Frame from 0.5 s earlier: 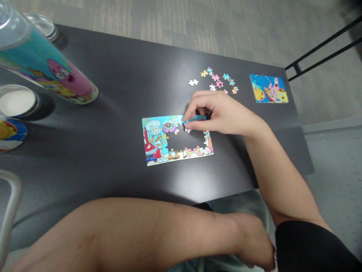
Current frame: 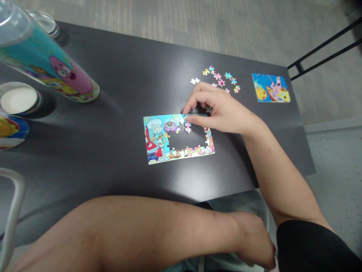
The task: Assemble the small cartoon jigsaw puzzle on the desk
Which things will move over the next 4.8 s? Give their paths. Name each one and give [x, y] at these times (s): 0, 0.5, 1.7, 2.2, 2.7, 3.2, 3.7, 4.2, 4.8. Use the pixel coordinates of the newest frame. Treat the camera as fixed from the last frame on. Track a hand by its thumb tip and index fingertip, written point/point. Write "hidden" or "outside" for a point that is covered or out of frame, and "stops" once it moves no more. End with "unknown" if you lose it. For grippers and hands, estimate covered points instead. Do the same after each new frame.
white puzzle piece: [195, 81] [195, 81] [195, 81] [195, 81] [193, 92] [194, 94] [195, 98] [205, 120] [205, 141]
left hand: [255, 250]/[251, 240] [249, 260]/[247, 269] unknown
right hand: [184, 124]/[184, 116] [185, 123]/[185, 115] [182, 116]/[186, 107] [205, 84]/[201, 77] [196, 94]/[195, 91] [196, 98]/[195, 96] [193, 103]/[194, 99] [202, 125]/[209, 119] [207, 144]/[208, 145]

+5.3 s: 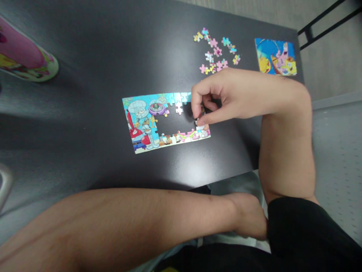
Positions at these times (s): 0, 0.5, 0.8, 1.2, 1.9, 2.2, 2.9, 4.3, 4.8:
white and pink puzzle piece: [209, 57] [209, 57] [209, 57] [207, 56] [210, 63] [201, 83] [196, 117] stops
left hand: [248, 233]/[243, 234] [242, 232]/[237, 236] [240, 227]/[233, 229] [241, 227]/[235, 225] [239, 228]/[233, 229] [241, 229]/[239, 230] [243, 232]/[238, 235] [240, 225]/[235, 224] [238, 223]/[229, 221]
right hand: [201, 125]/[201, 122] [203, 69]/[216, 59] [216, 52]/[221, 51] [206, 65]/[208, 58] [205, 74]/[210, 65] [196, 90]/[199, 80] [194, 121]/[201, 115] [234, 40]/[237, 40] [224, 50]/[225, 47]

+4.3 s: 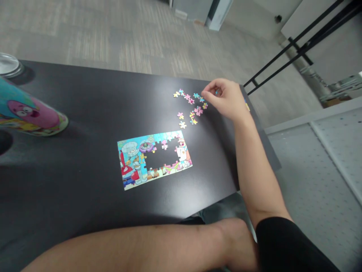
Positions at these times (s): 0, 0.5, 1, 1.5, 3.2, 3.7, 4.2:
light blue and pink puzzle piece: [181, 92] [181, 92] [181, 92] [179, 100] [176, 142] [176, 142] [179, 140]
left hand: [246, 269]/[240, 269] [243, 266]/[233, 264] [246, 268]/[238, 263] [248, 267]/[238, 256] unknown
right hand: [203, 95]/[204, 95] [198, 99]/[199, 97] [188, 100]/[184, 90] [183, 106]/[179, 101] [175, 152]/[179, 144] [174, 150]/[178, 142] [172, 145]/[177, 135]

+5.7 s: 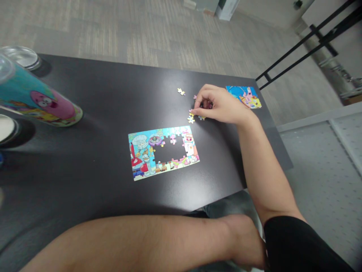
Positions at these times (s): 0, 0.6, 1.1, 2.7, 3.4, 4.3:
right hand: [191, 114]/[196, 112] [186, 124]/[192, 117] [199, 107]/[198, 102] [188, 116]/[195, 110] [212, 88]/[209, 86] [200, 104]/[204, 100]

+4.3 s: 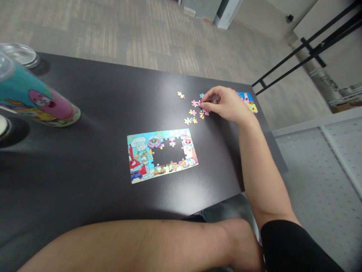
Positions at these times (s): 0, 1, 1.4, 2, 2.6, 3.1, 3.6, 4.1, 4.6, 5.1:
pink cartoon face puzzle piece: [201, 104] [174, 150] stops
pink puzzle piece: [195, 104] [195, 104] [195, 104] [194, 103] [194, 103] [195, 104] [188, 122] [182, 156] stops
left hand: [246, 269]/[240, 269] outside outside outside [246, 257]/[245, 260] [248, 270]/[240, 268] outside outside outside outside
right hand: [199, 107]/[204, 104] [174, 151]/[175, 145] [170, 150]/[172, 142] [175, 118]/[183, 118] [194, 107]/[196, 100] [195, 107]/[197, 103] [182, 129]/[189, 121] [183, 163]/[183, 160] [181, 161]/[182, 155] [206, 89]/[216, 88]

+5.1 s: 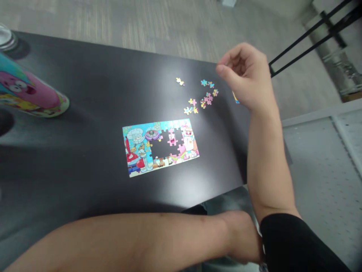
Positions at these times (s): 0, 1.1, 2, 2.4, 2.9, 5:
turquoise puzzle piece: [204, 82] [202, 85] [178, 131] stops
left hand: [244, 258]/[235, 261] [238, 253]/[229, 254] [245, 260]/[242, 264] [245, 259]/[242, 265] [246, 260]/[244, 268] unknown
right hand: [208, 73]/[219, 72] [203, 89]/[204, 86] [179, 136]/[180, 132] [176, 137]/[179, 133] [175, 135]/[178, 130] [208, 84]/[209, 83]

